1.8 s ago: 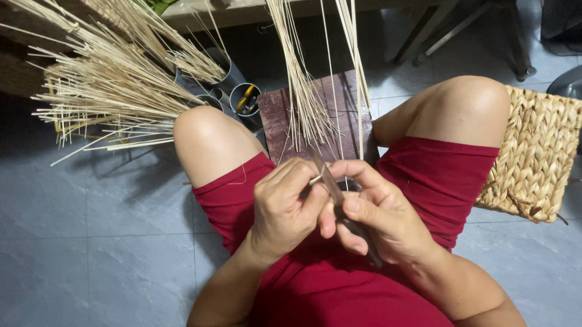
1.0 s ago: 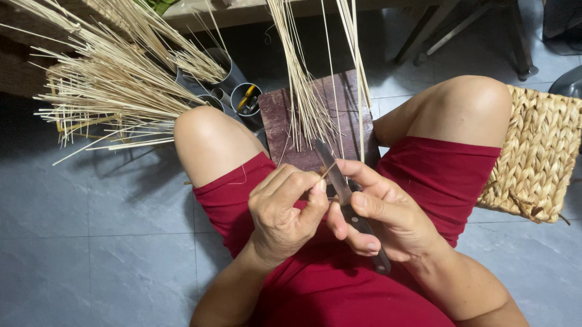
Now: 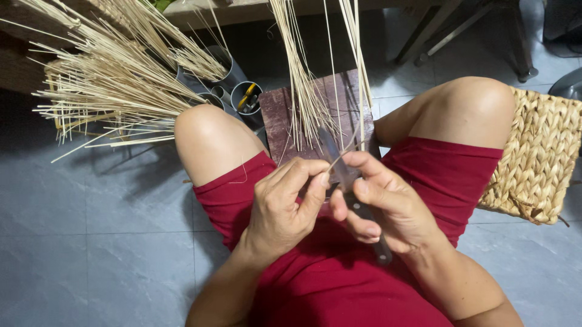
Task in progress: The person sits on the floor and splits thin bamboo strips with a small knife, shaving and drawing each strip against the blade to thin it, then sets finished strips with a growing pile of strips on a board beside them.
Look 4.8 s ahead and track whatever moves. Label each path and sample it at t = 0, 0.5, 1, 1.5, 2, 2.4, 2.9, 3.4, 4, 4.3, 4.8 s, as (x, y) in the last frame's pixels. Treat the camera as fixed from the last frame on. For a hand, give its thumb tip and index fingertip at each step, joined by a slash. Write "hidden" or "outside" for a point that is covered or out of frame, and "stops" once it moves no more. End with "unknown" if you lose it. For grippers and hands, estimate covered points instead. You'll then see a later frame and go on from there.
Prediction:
small black-handled knife: (352, 195) (356, 191) (361, 184) (359, 183) (355, 185) (356, 184) (343, 194) (344, 194) (346, 190) (349, 192) (315, 201)
thin bamboo strip: (334, 163) (339, 160) (348, 152) (355, 146) (362, 143) (367, 141) (368, 146) (371, 145) (382, 136) (390, 124) (356, 70)
left hand: (325, 176)/(322, 171) (326, 178)/(323, 171) (326, 180)/(326, 175) (320, 176)/(323, 172) (319, 176)/(321, 171) (318, 176)/(319, 173) (321, 177)/(321, 175) (322, 175)/(320, 176) (322, 173)/(323, 167) (341, 172)/(336, 145) (356, 67)/(353, 72)
right hand: (365, 181)/(346, 159) (369, 177)/(349, 155) (371, 173)/(351, 152) (371, 170)/(354, 151) (364, 172)/(347, 154) (364, 173)/(345, 154) (357, 176)/(338, 158) (352, 178)/(336, 165) (353, 174)/(342, 170) (346, 165)/(337, 159) (310, 180)/(305, 177)

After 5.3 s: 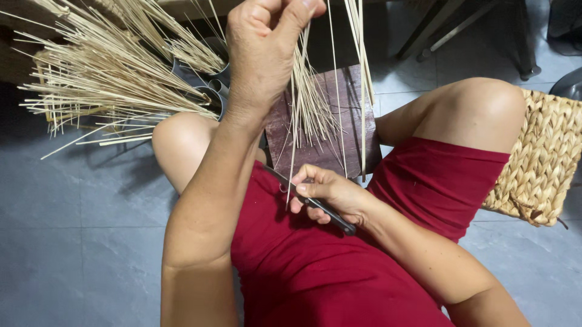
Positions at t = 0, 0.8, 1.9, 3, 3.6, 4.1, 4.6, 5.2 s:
small black-handled knife: (307, 197) (350, 180) (361, 162) hidden (363, 152) (362, 159) (365, 184) (355, 176)
thin bamboo strip: (304, 45) (269, 10) hidden hidden hidden hidden hidden hidden
thin bamboo strip: (336, 69) (336, 69) (342, 33) (146, 134) hidden hidden (280, 178) (265, 181)
left hand: outside/(318, 2) (277, 15)/(281, 14) (351, 60)/(355, 55) outside unknown
right hand: (299, 187)/(298, 185) (349, 155)/(347, 149) (354, 145)/(351, 135) (325, 143)/(327, 150) (362, 111)/(339, 116) (353, 131)/(338, 110) (360, 173)/(343, 136) (355, 169)/(336, 134)

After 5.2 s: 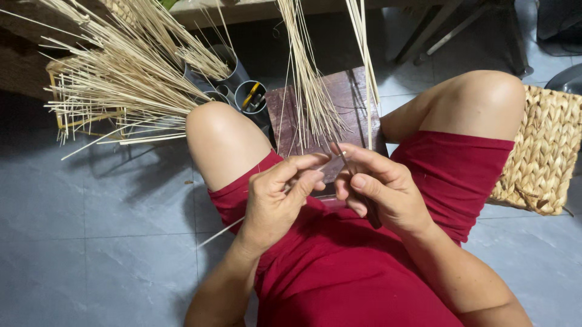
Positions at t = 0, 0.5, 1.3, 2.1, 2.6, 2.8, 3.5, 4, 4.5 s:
small black-handled knife: (358, 186) (356, 191) (346, 187) (323, 194) (436, 141) (451, 133) (300, 159) (324, 143) (345, 183)
thin bamboo strip: (282, 193) (291, 190) (318, 162) (280, 211) (204, 230) (221, 201) (260, 131) (265, 131) (219, 238)
left hand: (317, 174)/(323, 160) (320, 175)/(327, 164) (313, 167)/(320, 160) (247, 133)/(253, 132) (161, 147)/(162, 138) (231, 144)/(234, 136) (256, 135)/(263, 133) (264, 134)/(270, 128) (296, 172)/(296, 161)
right hand: (359, 180)/(339, 147) (369, 188)/(343, 153) (347, 185)/(332, 150) (336, 199)/(318, 180) (445, 126)/(452, 94) (461, 114)/(471, 86) (266, 135)/(267, 116) (300, 114)/(297, 107) (349, 169)/(318, 145)

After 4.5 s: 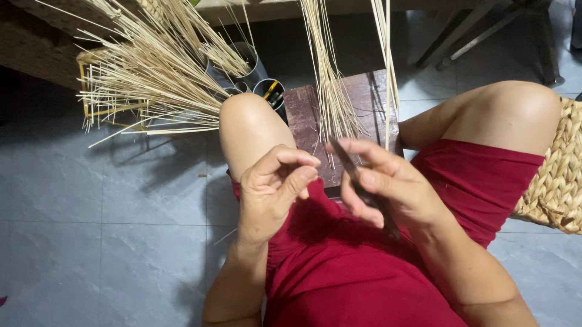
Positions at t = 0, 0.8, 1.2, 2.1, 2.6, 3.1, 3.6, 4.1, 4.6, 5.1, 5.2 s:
small black-handled knife: (360, 185) (364, 206) (366, 209) (367, 211) (364, 209) (362, 207) (364, 208) (366, 210) (366, 207) (364, 200) (365, 201)
thin bamboo strip: (232, 232) (288, 196) (289, 196) (292, 196) (296, 194) (301, 194) (304, 196) (248, 202) (250, 198) (251, 198) (306, 194)
left hand: (311, 171)/(312, 161) (326, 185)/(325, 179) (327, 188)/(326, 182) (329, 188)/(325, 184) (331, 185)/(327, 181) (333, 184)/(328, 181) (335, 185)/(329, 182) (337, 187)/(331, 183) (340, 185)/(334, 181) stops
right hand: (365, 172)/(335, 145) (375, 194)/(343, 177) (376, 196)/(345, 180) (378, 199)/(347, 183) (374, 198)/(347, 182) (372, 196)/(350, 183) (376, 198)/(350, 181) (378, 201)/(350, 182) (379, 197)/(353, 184) (377, 190)/(356, 185) (377, 191)/(357, 185)

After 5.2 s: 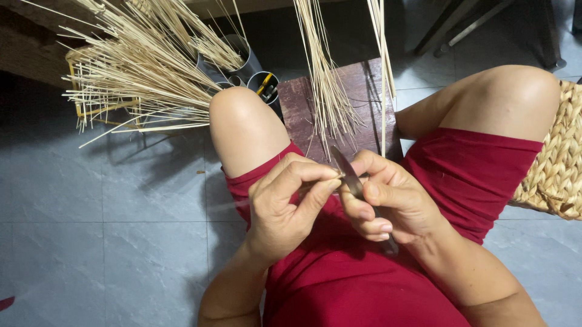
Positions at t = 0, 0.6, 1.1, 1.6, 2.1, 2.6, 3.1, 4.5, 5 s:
thin bamboo strip: (300, 189) (243, 202) (245, 200) (297, 189) (293, 193) (250, 200) (299, 194) (279, 235) (286, 237)
left hand: (334, 180)/(330, 174) (335, 179)/(330, 174) (333, 177)/(329, 173) (334, 179)/(329, 177) (331, 180)/(329, 176) (337, 180)/(332, 175) (335, 183)/(333, 178) outside/(351, 325) outside/(346, 325)

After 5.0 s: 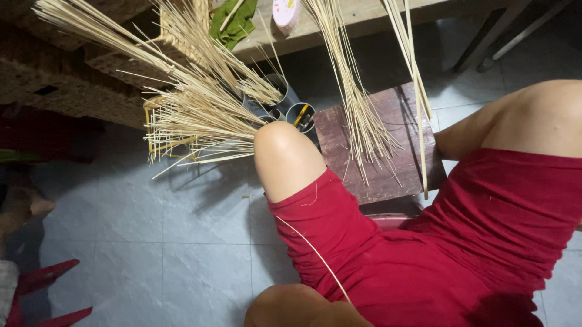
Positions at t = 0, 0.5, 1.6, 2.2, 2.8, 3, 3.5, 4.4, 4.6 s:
small black-handled knife: hidden hidden (452, 250) (461, 192) (426, 199) (424, 182) (419, 192) (430, 157) (425, 148)
thin bamboo strip: (320, 257) (308, 239) (403, 248) (376, 208) (376, 195) (373, 185) (386, 175) (397, 137) (394, 130)
left hand: outside outside/(384, 324) (388, 247)/(381, 238) (370, 209)/(367, 203) (367, 197)/(366, 190) (369, 188)/(367, 182) (363, 178)/(365, 172) (376, 139)/(385, 135) (377, 135)/(384, 132)

